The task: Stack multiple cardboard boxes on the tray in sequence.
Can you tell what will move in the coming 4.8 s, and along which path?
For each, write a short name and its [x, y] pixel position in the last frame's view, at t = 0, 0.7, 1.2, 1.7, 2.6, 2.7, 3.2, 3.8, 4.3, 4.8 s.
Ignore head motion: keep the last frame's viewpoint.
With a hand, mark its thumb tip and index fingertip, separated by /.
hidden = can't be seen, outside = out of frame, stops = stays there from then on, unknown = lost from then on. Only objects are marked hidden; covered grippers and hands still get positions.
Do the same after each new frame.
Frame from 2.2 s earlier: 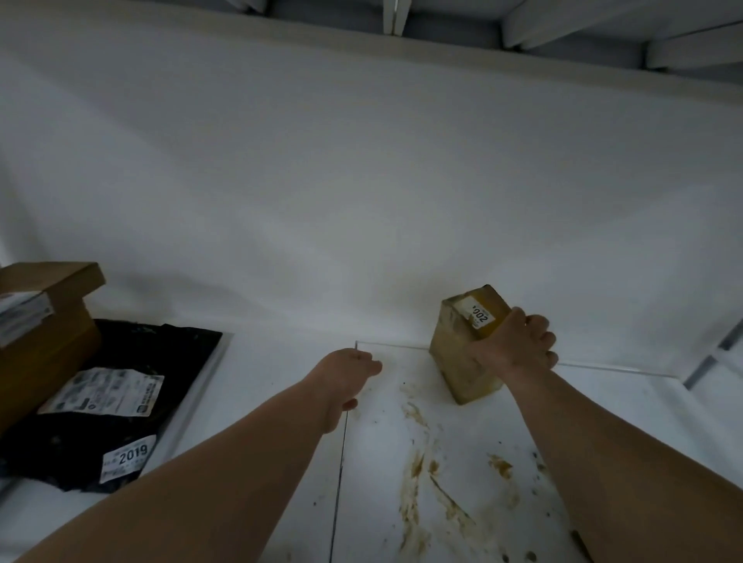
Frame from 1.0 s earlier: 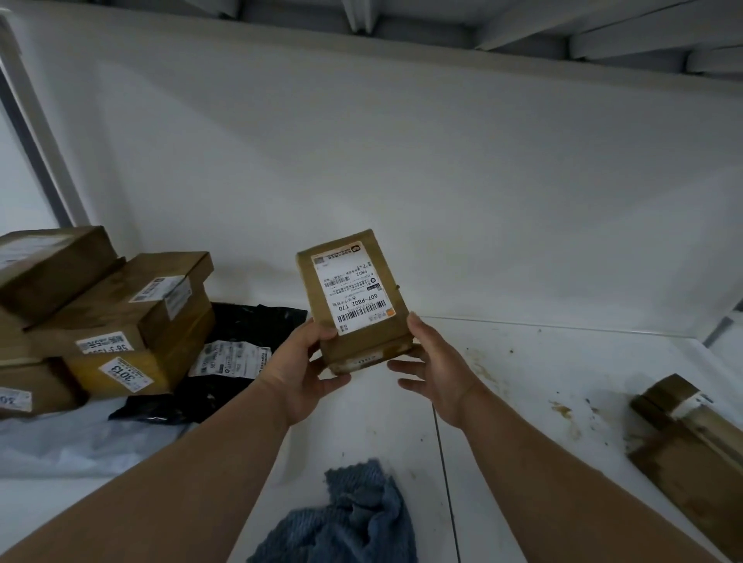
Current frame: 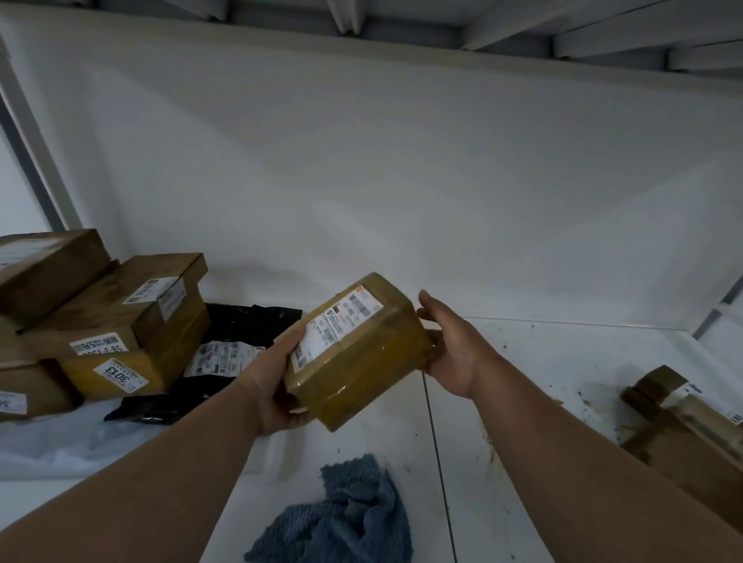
yellow-taped cardboard box: [354, 351] [353, 342] [343, 340] [338, 341] [249, 331] [246, 343] [250, 341] [236, 327] [233, 342] [233, 342]
left hand: [311, 327]/[328, 351] [306, 337]/[316, 341] [305, 326]/[299, 307] [311, 318]/[285, 315] [195, 340]/[210, 325] [188, 361]/[205, 351] [193, 375]/[198, 370] [263, 356]/[268, 359] [437, 370]/[426, 387] [563, 418]/[545, 402]
right hand: [416, 293]/[407, 310] [392, 323]/[392, 316] [388, 343]/[385, 325] [367, 351]/[375, 326] [250, 321]/[242, 336] [248, 330]/[244, 343] [251, 349]/[250, 344] [290, 369]/[298, 374] [468, 398]/[466, 402] [685, 420]/[675, 385]

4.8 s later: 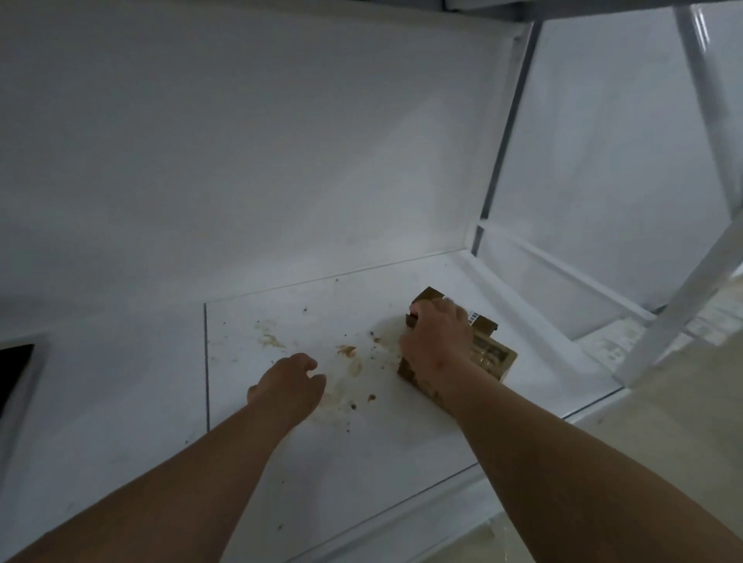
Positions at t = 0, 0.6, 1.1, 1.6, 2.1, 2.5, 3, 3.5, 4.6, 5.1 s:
brown cardboard box with large shipping label: [470, 366] [398, 368] [297, 369] [256, 362] [248, 345] [236, 358] [244, 354] [253, 370] [248, 343] [241, 330]
left hand: [322, 371]/[314, 359] [337, 371]/[327, 366] [249, 356]/[259, 376] [185, 370]/[213, 381] [181, 391]/[172, 369] [183, 367]/[209, 367] [169, 373]/[209, 366] [155, 343]/[180, 351] [185, 373]/[192, 366] [193, 377]/[204, 365]
right hand: [416, 337]/[413, 307] [386, 350]/[420, 329] [303, 335]/[300, 359] [249, 341]/[254, 345] [247, 361]/[249, 330] [263, 355]/[256, 339] [248, 360]/[241, 350] [260, 365]/[259, 350] [253, 340]/[284, 346] [237, 364]/[256, 341]

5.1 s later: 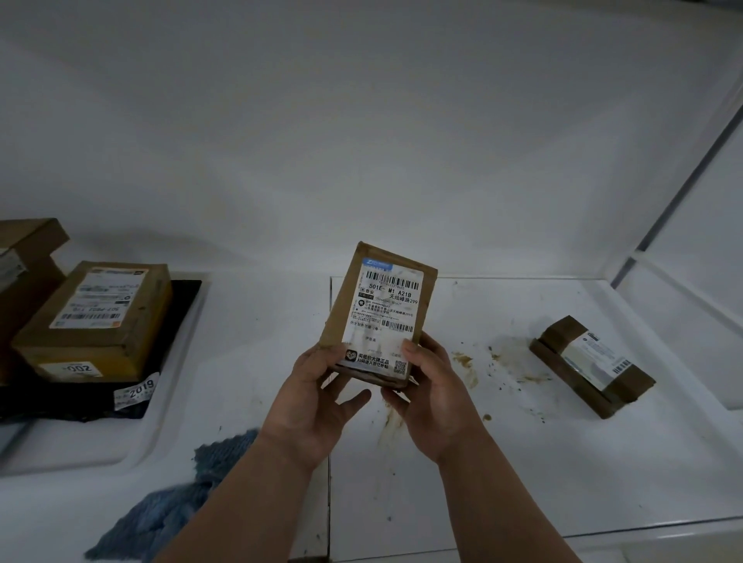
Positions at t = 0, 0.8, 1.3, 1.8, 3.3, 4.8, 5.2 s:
brown cardboard box with large shipping label: [380, 315] [344, 317] [197, 289] [61, 258] [58, 274] stops
narrow dark brown cardboard box: [592, 366] [592, 366] [592, 366] [592, 366] [592, 366] [485, 326] [441, 334]
left hand: [351, 353]/[351, 341] [308, 352]/[319, 350] [117, 305]/[137, 318] outside [384, 360]/[387, 331] [512, 358]/[491, 347] [450, 366]/[435, 339]
right hand: [392, 352]/[400, 331] [366, 357]/[367, 326] [196, 323]/[211, 306] [43, 263]/[57, 268] [425, 369]/[405, 342] [530, 358]/[510, 358] [469, 354]/[458, 345]

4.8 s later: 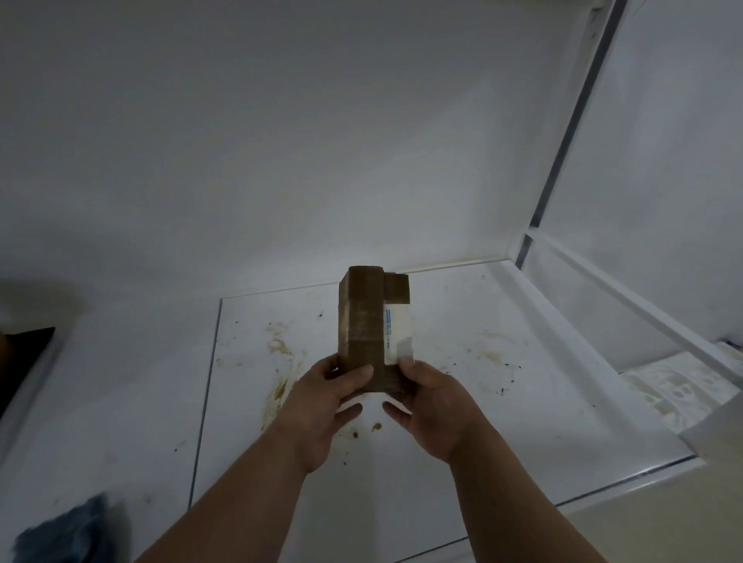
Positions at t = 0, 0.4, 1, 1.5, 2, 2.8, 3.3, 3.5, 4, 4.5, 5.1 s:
narrow dark brown cardboard box: [374, 329] [328, 345] [258, 374] [241, 376] [244, 380] [240, 374] [229, 373] [216, 372] [201, 373] [197, 375] [143, 373]
left hand: [372, 366]/[362, 354] [301, 387]/[294, 357] [194, 407]/[167, 361] [134, 409]/[146, 396] [117, 392]/[133, 389] [115, 395]/[136, 384] [97, 390]/[110, 391] [78, 382]/[91, 394] [40, 380]/[59, 393] [40, 414]/[43, 373] [24, 420]/outside
right hand: [398, 361]/[385, 363] [323, 369]/[324, 358] [210, 397]/[228, 361] [224, 364]/[246, 355] [246, 372]/[243, 370] [243, 373]/[249, 361] [222, 376]/[229, 366] [189, 390]/[214, 367] [194, 381]/[198, 372] [184, 404]/[177, 395] [134, 425]/[169, 358]

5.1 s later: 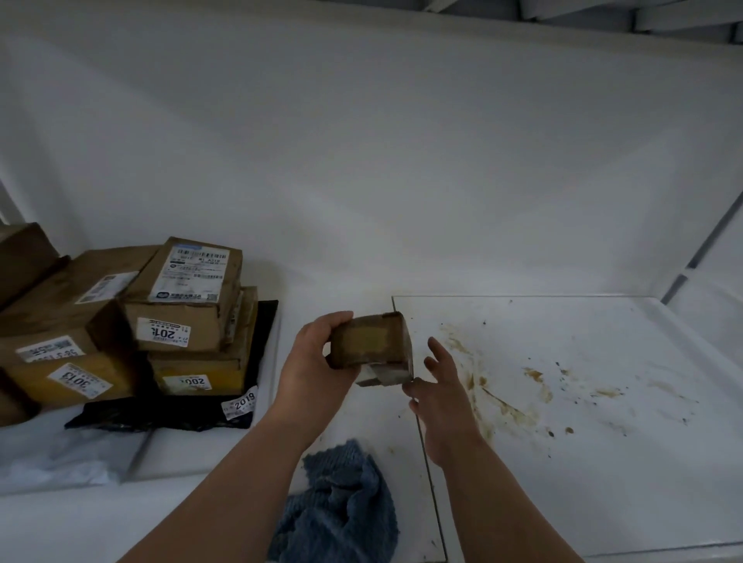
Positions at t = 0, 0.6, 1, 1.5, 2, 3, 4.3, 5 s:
narrow dark brown cardboard box: [371, 347] [380, 354] [368, 344] [331, 326] [289, 317] [95, 232] [52, 277] [56, 279]
left hand: [359, 362]/[354, 315] [396, 375]/[374, 352] [373, 361]/[356, 331] [281, 341]/[280, 321] [209, 344]/[225, 313] outside [88, 258]/[102, 288] [262, 387]/[265, 392]
right hand: [406, 384]/[424, 336] [418, 370]/[404, 375] [403, 364]/[384, 366] [340, 359]/[292, 373] [275, 366]/[242, 369] outside/[32, 229] [112, 263]/[106, 285] [336, 406]/[340, 387]

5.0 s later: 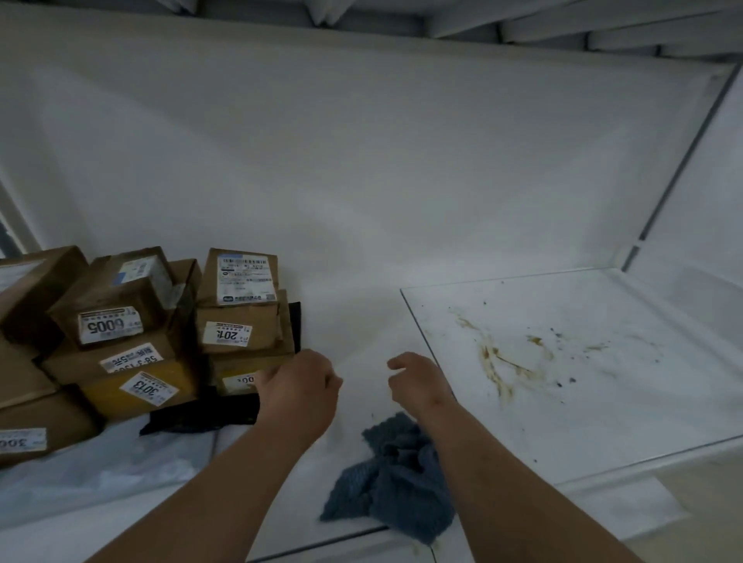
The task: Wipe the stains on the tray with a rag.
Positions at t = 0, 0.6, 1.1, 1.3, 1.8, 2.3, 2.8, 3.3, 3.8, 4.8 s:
blue rag: [392, 478] [399, 480] [406, 440] [409, 433] [403, 435] [380, 438] [383, 463] [369, 435] [377, 413] [358, 423]
left hand: [332, 369]/[332, 374] [367, 457]/[371, 451] [423, 450]/[406, 438] [440, 443]/[426, 429] [419, 367]/[419, 381] [384, 370]/[378, 377] [403, 469]/[388, 455] [381, 452]/[366, 404] [394, 398]/[374, 372] [356, 421]/[351, 406]
right hand: [392, 379]/[387, 366] [419, 435]/[425, 436] [441, 375]/[434, 383] [445, 357]/[444, 363] [441, 389]/[434, 377] [430, 382]/[425, 377] [407, 459]/[403, 470] [380, 456]/[358, 422] [392, 403]/[382, 377] [370, 431]/[360, 391]

